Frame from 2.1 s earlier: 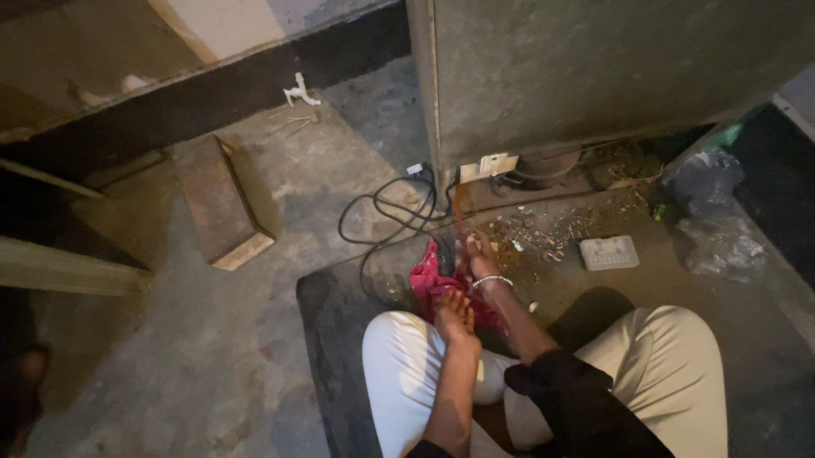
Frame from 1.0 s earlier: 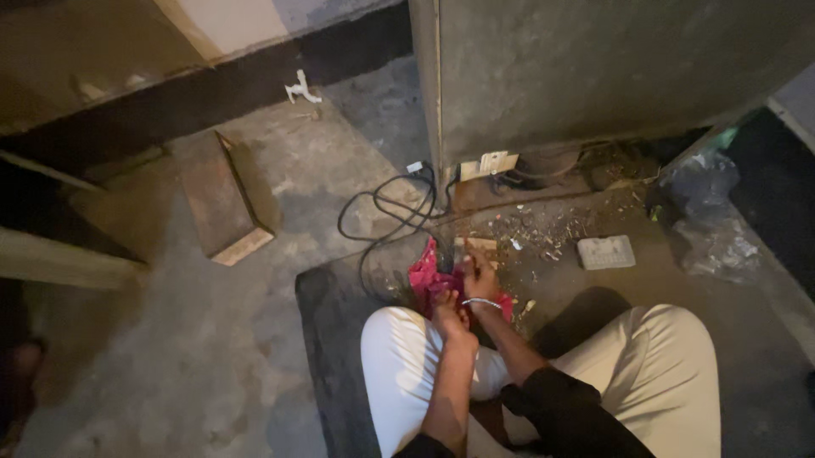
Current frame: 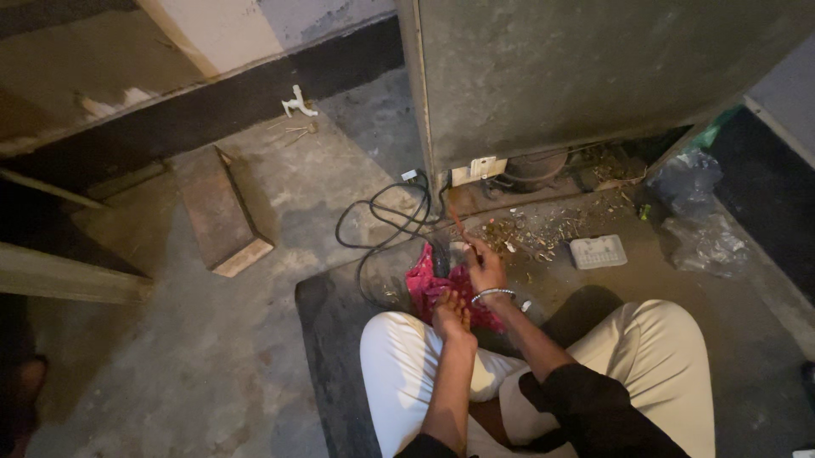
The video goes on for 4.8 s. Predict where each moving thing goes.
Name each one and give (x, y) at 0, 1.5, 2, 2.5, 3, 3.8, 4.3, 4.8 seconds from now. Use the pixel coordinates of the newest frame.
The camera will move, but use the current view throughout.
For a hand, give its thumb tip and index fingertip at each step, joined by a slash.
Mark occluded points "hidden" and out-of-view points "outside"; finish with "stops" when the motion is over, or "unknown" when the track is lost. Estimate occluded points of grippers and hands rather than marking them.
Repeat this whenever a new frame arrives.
red-handled screwdriver: (462, 234) (460, 234) (459, 233) (458, 231) (459, 232) (466, 237) (495, 308) (502, 317)
left hand: (445, 296)/(448, 289) (460, 282)/(476, 274) (461, 280)/(479, 273) (461, 280)/(480, 273) (462, 280)/(481, 271) (461, 279)/(478, 269) (486, 296)/(495, 291) (491, 299)/(500, 295)
right hand: (467, 250)/(466, 237) (460, 254)/(464, 234) (460, 250)/(462, 230) (461, 250)/(463, 228) (462, 250)/(463, 231) (472, 261)/(473, 241) (491, 313)/(495, 320) (498, 326)/(516, 320)

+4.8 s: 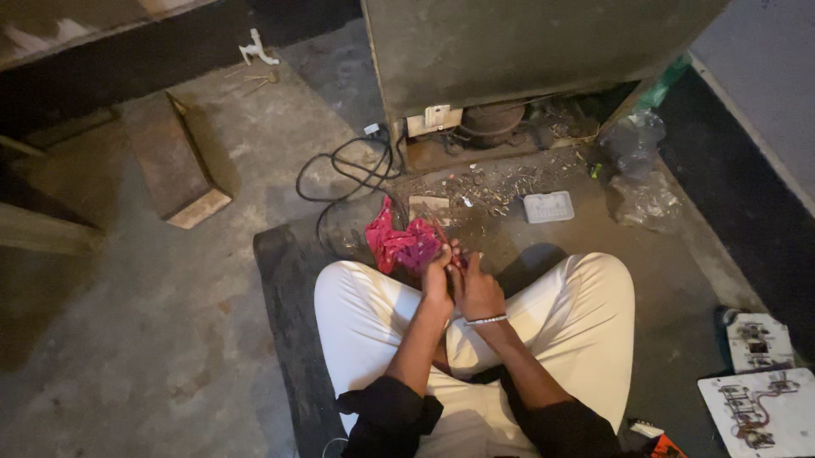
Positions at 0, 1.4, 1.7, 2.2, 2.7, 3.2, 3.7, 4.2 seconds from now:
red-handled screwdriver: (457, 262) (474, 250) (474, 253) (466, 257) (462, 255) (459, 247) (458, 251) (466, 263)
left hand: (448, 246)/(457, 243) (438, 249)/(449, 230) (432, 248)/(446, 227) (451, 238)/(438, 221) (443, 237)/(442, 225) (450, 239)/(452, 229) stops
right hand: (451, 268)/(469, 263) (489, 277)/(496, 254) (487, 275)/(495, 250) (475, 281)/(485, 258) (475, 281)/(482, 261) (473, 274)/(483, 258) (468, 280)/(471, 271) (468, 280)/(475, 275)

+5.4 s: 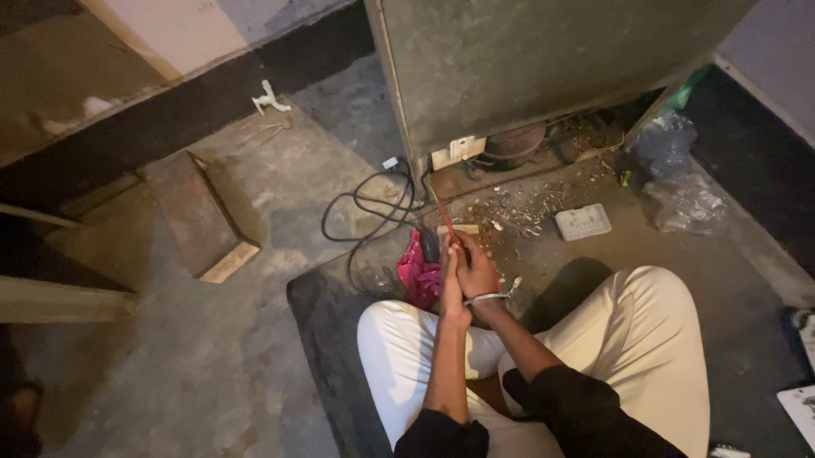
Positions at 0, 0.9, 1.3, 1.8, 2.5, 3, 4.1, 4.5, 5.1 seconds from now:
left hand: (450, 250)/(451, 236) (449, 251)/(450, 235) (447, 251)/(448, 236) (447, 252)/(448, 235) (447, 252)/(449, 236) (446, 263)/(446, 254) (456, 256)/(440, 237) (448, 247)/(451, 246) (450, 243)/(459, 252)
right hand: (458, 250)/(459, 232) (456, 251)/(459, 234) (454, 247)/(458, 231) (454, 249)/(456, 232) (453, 246)/(456, 231) (444, 245)/(446, 239) (448, 246)/(442, 241) (465, 257)/(455, 250) (496, 323)/(495, 310)

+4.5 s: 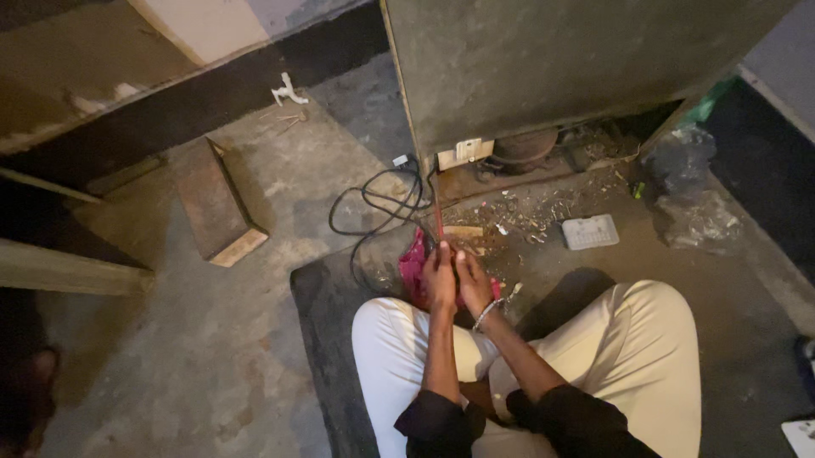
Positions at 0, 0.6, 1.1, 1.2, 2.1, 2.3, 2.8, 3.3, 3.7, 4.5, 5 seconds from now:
left hand: (444, 245)/(448, 245) (446, 242)/(455, 251) (442, 238)/(462, 244) (444, 236)/(461, 243) (452, 238)/(461, 247) (454, 234)/(467, 245) (451, 238)/(460, 239) (451, 231)/(462, 242) (430, 240)/(434, 235) (461, 241)/(449, 228) (434, 254)/(439, 235)
right hand: (460, 256)/(452, 248) (487, 325)/(487, 312) (488, 317)/(489, 303) (486, 311)/(489, 297) (477, 300)/(483, 283) (455, 259)/(469, 244) (451, 254)/(459, 243) (463, 259)/(469, 264) (450, 241)/(442, 245) (452, 240)/(440, 240) (439, 240)/(447, 240)

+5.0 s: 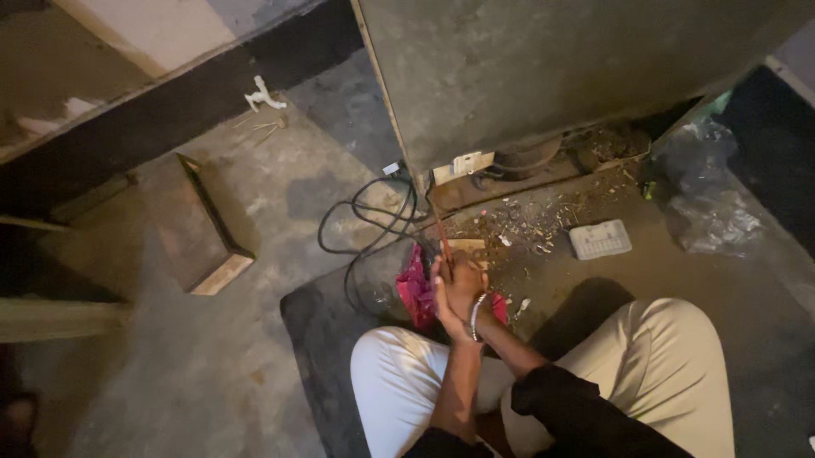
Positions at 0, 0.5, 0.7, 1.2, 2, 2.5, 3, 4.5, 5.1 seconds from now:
red-handled screwdriver: (447, 251) (441, 251) (439, 248) (439, 246) (439, 251) (443, 253) (443, 242) (498, 300) (498, 314)
left hand: (436, 283)/(440, 261) (439, 278)/(446, 264) (448, 272)/(447, 262) (432, 277)/(446, 261) (423, 290)/(435, 269) (458, 274)/(452, 270) (465, 264)/(452, 259) (501, 302)/(504, 294) (499, 318)/(493, 308)
right hand: (440, 264)/(448, 263) (449, 259)/(446, 275) (445, 259)/(439, 270) (437, 254)/(436, 265) (435, 256)/(430, 261) (450, 256)/(428, 251) (450, 256)/(441, 264) (519, 337)/(520, 310) (524, 350)/(528, 329)

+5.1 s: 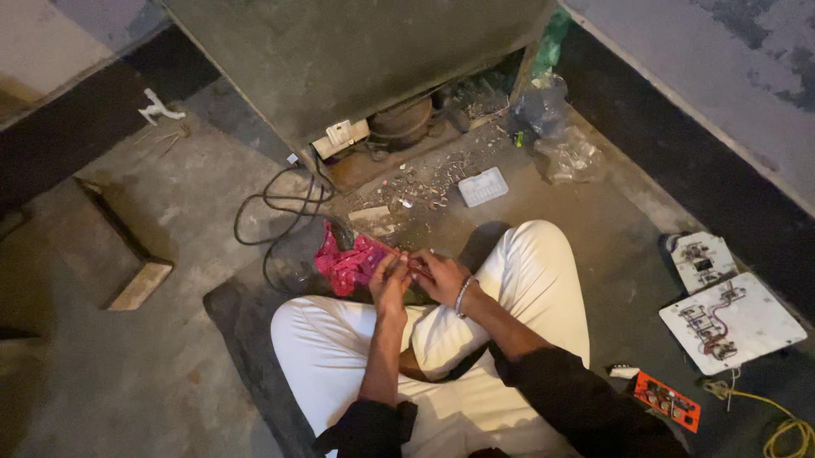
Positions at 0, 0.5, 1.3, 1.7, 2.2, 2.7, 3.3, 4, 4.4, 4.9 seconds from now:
red-handled screwdriver: (396, 254) (390, 254) (388, 257) (400, 257) (402, 258) (404, 256) (434, 257) (625, 195) (613, 112) (584, 108)
left hand: (403, 261)/(399, 254) (401, 260)/(393, 255) (386, 255)/(383, 252) (401, 259)/(400, 253) (405, 260)/(405, 256) (404, 259)/(407, 249) (429, 257)/(439, 247) (617, 187)/(603, 172) (614, 108)/(600, 100) (569, 88)/(564, 87)
right hand: (415, 276)/(415, 258) (415, 280)/(410, 257) (413, 278)/(416, 262) (414, 277)/(419, 260) (413, 275)/(419, 262) (410, 276)/(416, 261) (439, 287)/(440, 266) (650, 255)/(646, 200) (624, 144)/(625, 112) (587, 109)/(589, 93)

